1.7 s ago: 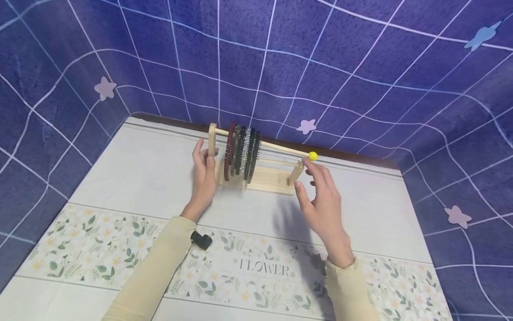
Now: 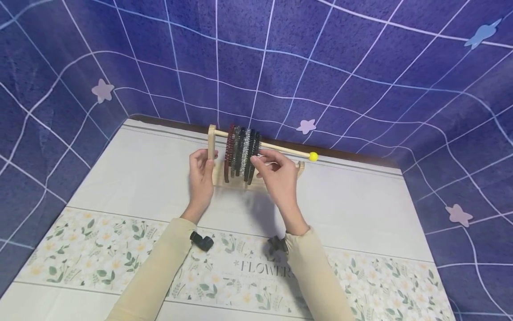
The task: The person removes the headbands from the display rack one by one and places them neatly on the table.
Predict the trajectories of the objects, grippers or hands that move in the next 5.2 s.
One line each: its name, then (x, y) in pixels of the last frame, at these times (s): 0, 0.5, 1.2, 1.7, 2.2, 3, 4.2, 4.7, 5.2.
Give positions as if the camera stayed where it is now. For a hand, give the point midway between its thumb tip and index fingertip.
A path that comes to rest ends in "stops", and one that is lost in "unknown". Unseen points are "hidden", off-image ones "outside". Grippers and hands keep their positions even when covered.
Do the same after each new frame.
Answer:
black toothed headband: (255, 155) (257, 155) (261, 155) (264, 154) (271, 148) (279, 143) (303, 138) (315, 138) (326, 140)
right hand: (250, 154) (250, 157) (254, 158) (258, 156) (269, 153) (278, 155) (303, 150) (314, 151) (323, 153)

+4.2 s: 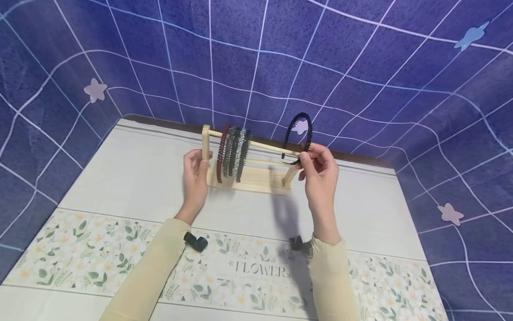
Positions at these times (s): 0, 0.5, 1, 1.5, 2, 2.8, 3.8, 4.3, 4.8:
black toothed headband: (297, 138) (309, 138) (320, 141) (329, 148) (335, 156) (326, 166) (322, 177) (314, 182) (310, 185)
right hand: (297, 150) (308, 151) (317, 153) (323, 161) (327, 169) (327, 177) (324, 194) (319, 198) (318, 200)

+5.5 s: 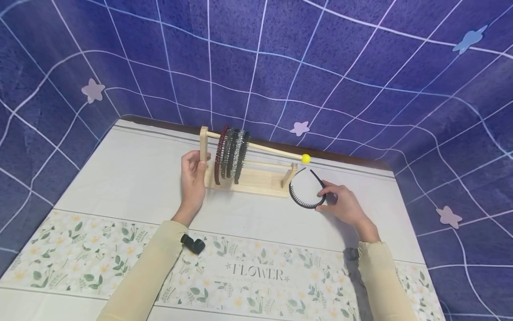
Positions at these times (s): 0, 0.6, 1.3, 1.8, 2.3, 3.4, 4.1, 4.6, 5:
right hand: (312, 203) (315, 197) (319, 191) (316, 188) (309, 187) (279, 185) (260, 177) (249, 171) (244, 166)

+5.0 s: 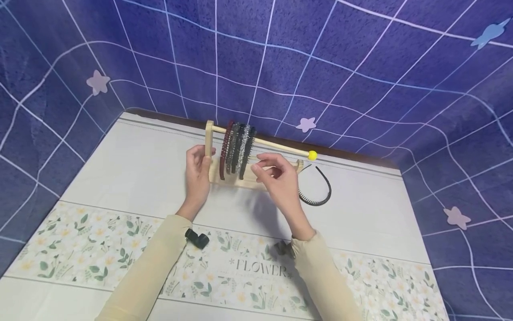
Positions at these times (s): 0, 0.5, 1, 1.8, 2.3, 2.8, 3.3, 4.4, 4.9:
black toothed headband: (247, 153) (247, 153) (248, 152) (251, 152) (258, 150) (265, 146) (269, 141) (278, 136) (288, 135)
right hand: (249, 162) (243, 158) (240, 157) (243, 158) (250, 155) (259, 153) (264, 150) (275, 147) (286, 146)

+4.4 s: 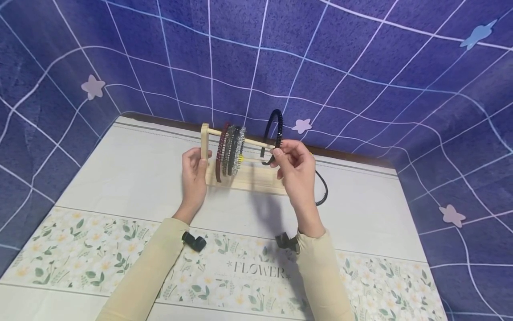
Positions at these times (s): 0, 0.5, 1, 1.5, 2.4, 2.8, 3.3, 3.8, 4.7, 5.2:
black toothed headband: (273, 137) (283, 136) (290, 137) (299, 137) (313, 137) (320, 140) (327, 147) (329, 153) (339, 165) (342, 168)
right hand: (270, 148) (280, 147) (288, 149) (296, 149) (312, 150) (318, 152) (324, 158) (326, 164) (340, 173) (345, 181)

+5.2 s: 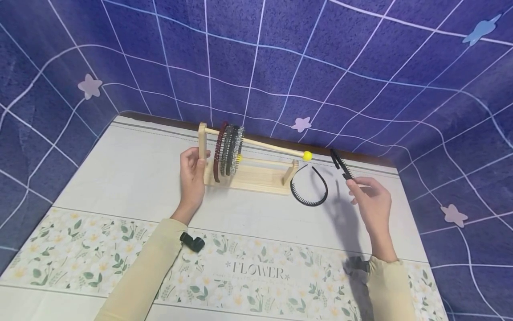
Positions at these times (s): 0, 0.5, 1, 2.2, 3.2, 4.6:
black toothed headband: (342, 167) (342, 175) (344, 180) (348, 186) (346, 191) (346, 191)
right hand: (345, 181) (344, 190) (346, 196) (352, 204) (351, 208) (346, 193)

